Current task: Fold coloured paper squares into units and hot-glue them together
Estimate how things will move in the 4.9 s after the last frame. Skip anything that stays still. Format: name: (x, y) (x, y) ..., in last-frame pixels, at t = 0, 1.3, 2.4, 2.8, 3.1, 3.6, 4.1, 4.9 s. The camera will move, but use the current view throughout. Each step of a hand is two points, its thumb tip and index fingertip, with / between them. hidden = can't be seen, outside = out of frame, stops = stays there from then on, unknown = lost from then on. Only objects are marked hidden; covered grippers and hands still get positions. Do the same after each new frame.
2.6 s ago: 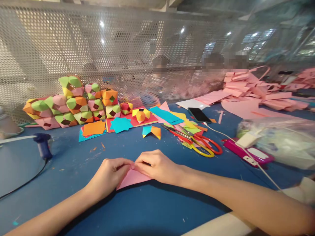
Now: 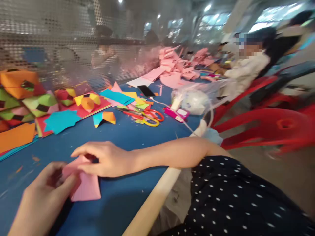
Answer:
pink origami paper: (85, 181) (87, 185) (87, 183) (87, 178) (85, 177) (88, 179) (79, 170) (76, 178)
left hand: (75, 175)/(70, 172) (77, 177)/(75, 180) (74, 172)/(80, 171) (71, 171)/(78, 171) (66, 171)/(75, 169) (77, 176)/(75, 183) (74, 177)/(69, 171) (75, 173)/(75, 175)
right hand: (81, 169)/(73, 160) (87, 170)/(82, 173) (86, 167)/(83, 172) (86, 164)/(84, 170) (84, 163)/(82, 169) (82, 167)/(81, 174) (84, 159)/(83, 161) (80, 159)/(78, 172)

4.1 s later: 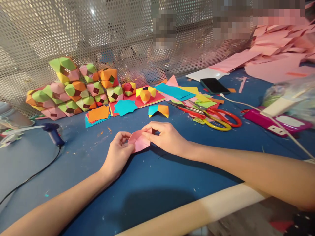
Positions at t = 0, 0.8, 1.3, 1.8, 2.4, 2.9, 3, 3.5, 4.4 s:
pink origami paper: (139, 141) (138, 145) (139, 143) (139, 147) (141, 149) (141, 150) (142, 152) (140, 149) (140, 148)
left hand: (136, 144)/(132, 139) (136, 142)/(135, 144) (136, 142)/(134, 144) (139, 144)/(138, 145) (139, 140)/(140, 145) (141, 142)/(140, 147) (141, 143)/(140, 149) (139, 144)/(137, 144) (138, 141)/(138, 141)
right hand: (144, 134)/(143, 135) (146, 131)/(142, 140) (144, 126)/(142, 138) (140, 141)/(139, 143) (142, 139)/(138, 141) (142, 140)/(139, 143) (142, 140)/(139, 143) (143, 140)/(140, 142) (141, 139)/(145, 145)

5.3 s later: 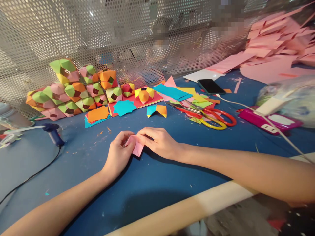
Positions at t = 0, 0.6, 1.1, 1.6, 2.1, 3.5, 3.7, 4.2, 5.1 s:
pink origami paper: (137, 146) (141, 145) (139, 146) (139, 148) (139, 149) (137, 147) (139, 147) (137, 147) (110, 134)
left hand: (135, 138)/(135, 137) (138, 140)/(140, 140) (137, 140)/(138, 144) (139, 141)/(139, 142) (133, 146)/(136, 144) (136, 141)/(136, 143) (136, 142)/(136, 143) (133, 144)/(135, 142) (104, 126)/(108, 124)
right hand: (139, 137)/(138, 139) (141, 135)/(139, 140) (141, 136)/(139, 140) (141, 136)/(139, 140) (140, 139)/(138, 142) (139, 142)/(138, 142) (140, 140)/(140, 144) (139, 140)/(140, 144) (124, 118)/(123, 117)

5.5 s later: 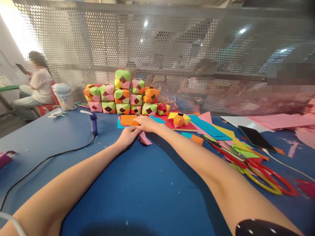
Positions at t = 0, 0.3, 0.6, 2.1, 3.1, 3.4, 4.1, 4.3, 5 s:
red paper square: hidden hidden hidden hidden (127, 121) (127, 121) (127, 120) (127, 121) (123, 112)
left hand: (140, 129)/(140, 135) (141, 132)/(141, 138) (141, 132)/(141, 138) (123, 124)/(123, 124) (125, 122)/(124, 122) (124, 120)/(122, 119) (125, 121)/(125, 121) (123, 123)/(124, 123) (112, 107)/(113, 108)
right hand: (135, 126)/(134, 123) (136, 123)/(137, 125) (136, 121)/(137, 118) (134, 123)/(136, 120) (132, 121)/(134, 122) (132, 121)/(134, 122) (132, 121)/(134, 122) (132, 123)/(134, 122) (132, 120)/(134, 123)

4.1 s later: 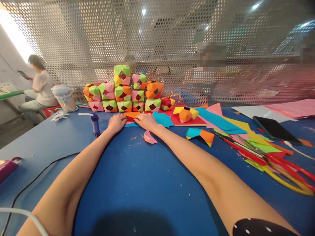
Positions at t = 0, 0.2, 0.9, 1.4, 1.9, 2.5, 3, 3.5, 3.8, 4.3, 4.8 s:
red paper square: (129, 119) (129, 120) (124, 111) (145, 107) (176, 138) (184, 165) (184, 140) (190, 165) (190, 159) (190, 170) (181, 174)
left hand: (127, 119)/(127, 120) (125, 121)/(126, 122) (112, 106)/(113, 107) (131, 111)/(134, 109) (154, 137)/(162, 131) (172, 154)/(174, 152) (173, 147)/(172, 139) (168, 152)/(179, 151) (165, 148)/(174, 143) (169, 157)/(178, 155) (163, 158)/(172, 164)
right hand: (134, 119)/(137, 119) (135, 121)/(137, 120) (134, 118)/(137, 121) (152, 101)/(150, 105) (189, 130)/(185, 127) (195, 152)/(187, 144) (208, 145)/(203, 141) (202, 141)/(192, 146) (197, 153)/(191, 143) (194, 156)/(189, 157) (191, 177)/(189, 179)

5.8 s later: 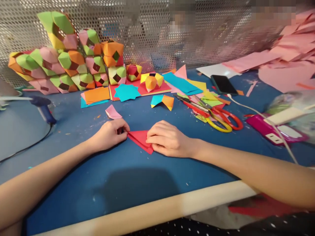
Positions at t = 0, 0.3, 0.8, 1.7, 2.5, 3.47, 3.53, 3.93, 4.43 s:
red paper square: (142, 140) (144, 140) (146, 140) (147, 135) (146, 135) (146, 134) (147, 135) (144, 135) (136, 108)
left hand: (126, 133)/(129, 134) (126, 135)/(129, 135) (128, 134)/(131, 134) (127, 129)/(130, 129) (125, 130)/(131, 131) (127, 130)/(132, 130) (127, 130)/(132, 130) (130, 131)/(134, 129) (124, 118)/(122, 120)
right hand: (152, 142)/(149, 145) (155, 146)/(151, 148) (158, 146)/(154, 148) (159, 132)/(154, 134) (159, 140)/(154, 145) unknown

